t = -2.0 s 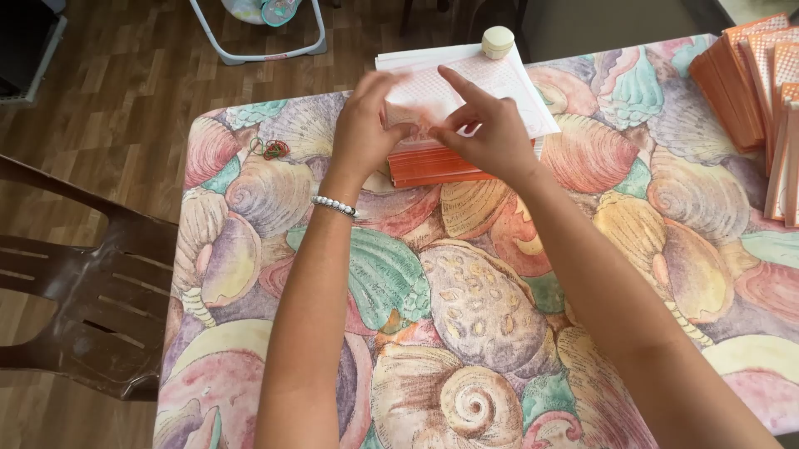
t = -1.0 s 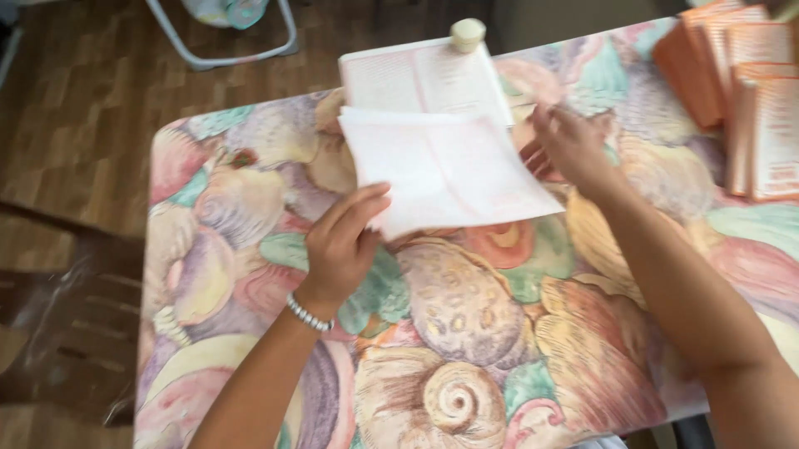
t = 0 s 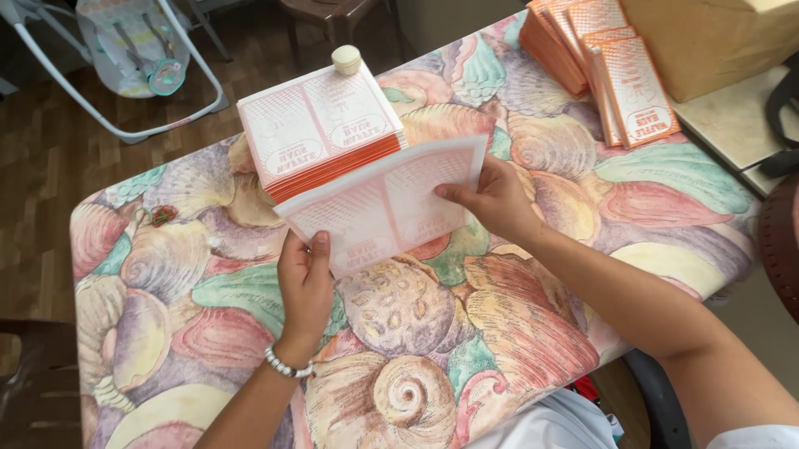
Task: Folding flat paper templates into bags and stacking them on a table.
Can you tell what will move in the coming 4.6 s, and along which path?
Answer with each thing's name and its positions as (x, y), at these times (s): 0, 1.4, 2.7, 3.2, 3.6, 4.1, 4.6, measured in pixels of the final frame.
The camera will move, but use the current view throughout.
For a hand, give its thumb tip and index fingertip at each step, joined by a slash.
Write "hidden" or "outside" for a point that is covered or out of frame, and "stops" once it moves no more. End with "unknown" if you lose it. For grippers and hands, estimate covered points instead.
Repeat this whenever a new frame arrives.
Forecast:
thin bunch of white and pink printed paper bag templates: (390, 208) (385, 205) (406, 269) (439, 304) (445, 298) stops
left hand: (318, 238)/(323, 221) (317, 244)/(328, 232) (342, 283)/(348, 304) (346, 272)/(352, 262) (364, 262)/(368, 262) (349, 264)/(360, 276) (347, 264)/(358, 271)
right hand: (435, 196)/(444, 167) (434, 207)/(440, 185) (385, 210)/(387, 213) (408, 252)/(413, 249) (409, 249)/(409, 246) (433, 241)/(410, 243) (438, 237)/(416, 238)

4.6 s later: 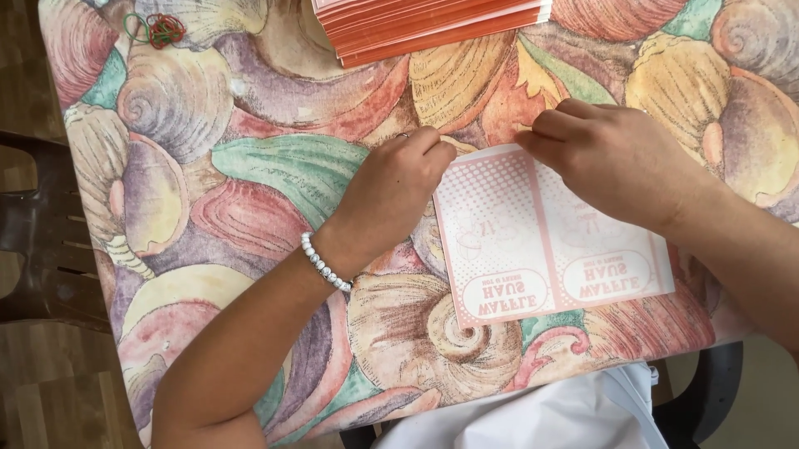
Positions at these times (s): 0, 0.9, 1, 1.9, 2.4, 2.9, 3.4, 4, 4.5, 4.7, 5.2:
thin bunch of white and pink printed paper bag templates: (546, 227) (545, 230) (545, 229) (531, 161) (566, 91) (531, 97) (523, 89) (527, 94) (522, 98) (531, 113) (557, 256)
left hand: (423, 158)/(437, 172) (423, 159)/(433, 177) (427, 160)/(431, 180) (416, 90)/(416, 94) (408, 104)/(412, 122) (432, 102)/(436, 77) (443, 121)/(439, 96) (446, 118)/(449, 94) (445, 119)/(448, 86) (446, 122)/(454, 100) (474, 277)/(481, 241)
right hand: (560, 144)/(525, 139) (567, 144)/(527, 138) (570, 145)/(528, 140) (631, 120)/(656, 53) (627, 72)/(639, 52) (638, 95)/(642, 48) (598, 106)/(615, 71) (591, 117)/(613, 67) (523, 83)/outside (499, 40)/(535, 17) (521, 150)/(516, 159)

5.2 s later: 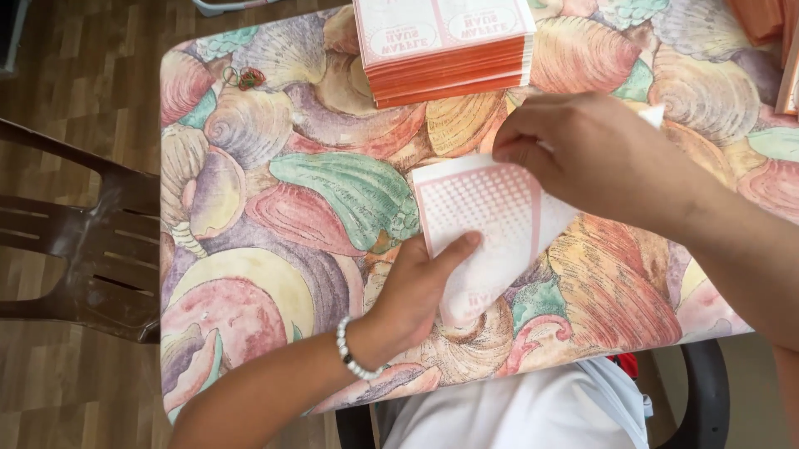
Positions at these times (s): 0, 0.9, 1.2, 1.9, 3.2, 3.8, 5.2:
thin bunch of white and pink printed paper bag templates: (534, 220) (507, 237) (507, 240) (508, 244) (512, 245) stops
left hand: (474, 236)/(480, 219) (418, 197)/(423, 196) (417, 195)/(420, 200) (415, 194)/(435, 189) (427, 204)/(418, 226) (423, 198)/(420, 197) (443, 208)/(458, 194)
right hand: (505, 139)/(504, 150) (468, 184)/(474, 185) (471, 185)/(472, 181) (503, 191)/(481, 187) (505, 202)/(466, 189) (498, 201)/(466, 190) (497, 192)/(489, 189)

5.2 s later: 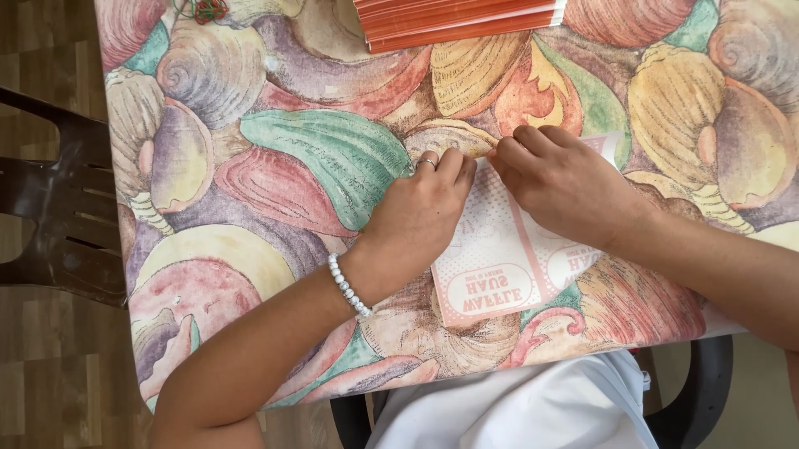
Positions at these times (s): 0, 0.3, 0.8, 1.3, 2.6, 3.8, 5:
left hand: (446, 185)/(464, 168) (451, 191)/(476, 156) (459, 197)/(473, 159) (466, 192)/(489, 153) (512, 183)/(545, 142) (507, 179)/(539, 148) (544, 187)/(524, 135)
right hand: (511, 166)/(502, 161) (526, 167)/(520, 152) (576, 149)/(575, 144) (610, 144)/(587, 142) (610, 150)/(578, 144) (642, 140)/(609, 139) (604, 137)/(582, 145)

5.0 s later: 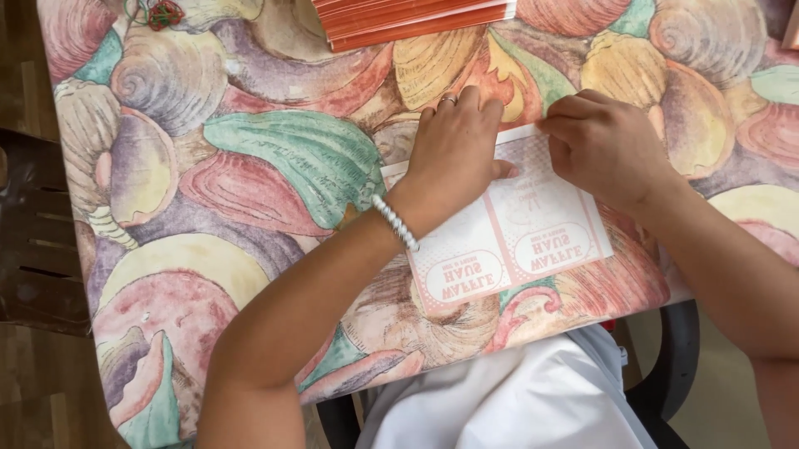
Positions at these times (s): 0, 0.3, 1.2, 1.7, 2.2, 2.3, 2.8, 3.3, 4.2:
thin bunch of white and pink printed paper bag templates: (494, 217) (496, 218) (537, 103) (533, 201) (478, 215) stops
left hand: (511, 175)/(488, 126) (505, 175)/(490, 143) (448, 111)/(448, 80) (471, 184)/(473, 172) (406, 196)/(391, 161) (406, 196)/(391, 155) (406, 198)/(385, 147) stops
right hand: (563, 124)/(543, 133) (590, 93)/(572, 83) (505, 19)/outside (440, 40)/(448, 51) (398, 136)/(397, 128) (398, 141)/(396, 131) (401, 144)/(399, 141) (428, 148)/(430, 151) (430, 154)/(429, 153)

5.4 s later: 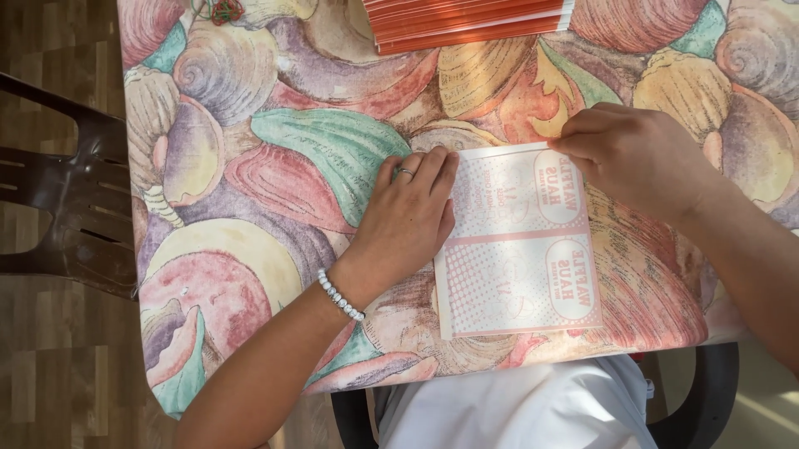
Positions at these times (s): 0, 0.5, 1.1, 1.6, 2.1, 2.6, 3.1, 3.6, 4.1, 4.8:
thin bunch of white and pink printed paper bag templates: (517, 234) (518, 235) (520, 236) (520, 237) (522, 236) (516, 237) (517, 235) (515, 235) (531, 191) (529, 173)
left hand: (449, 200)/(455, 155) (452, 202)/(460, 149) (453, 197)/(467, 146) (459, 200)/(479, 148) (457, 204)/(459, 145) (456, 207)/(452, 156) (451, 200)/(464, 158) (462, 187)/(454, 148) (457, 130)/(438, 127) (436, 149)/(458, 134)
right hand: (568, 144)/(558, 153) (584, 156)/(549, 148) (569, 162)/(536, 150) (569, 161)/(519, 145) (571, 160)/(552, 147) (502, 161)/(491, 162) (521, 165)/(533, 171) (556, 156)/(552, 160) (567, 163)/(588, 114) (593, 156)/(584, 144)

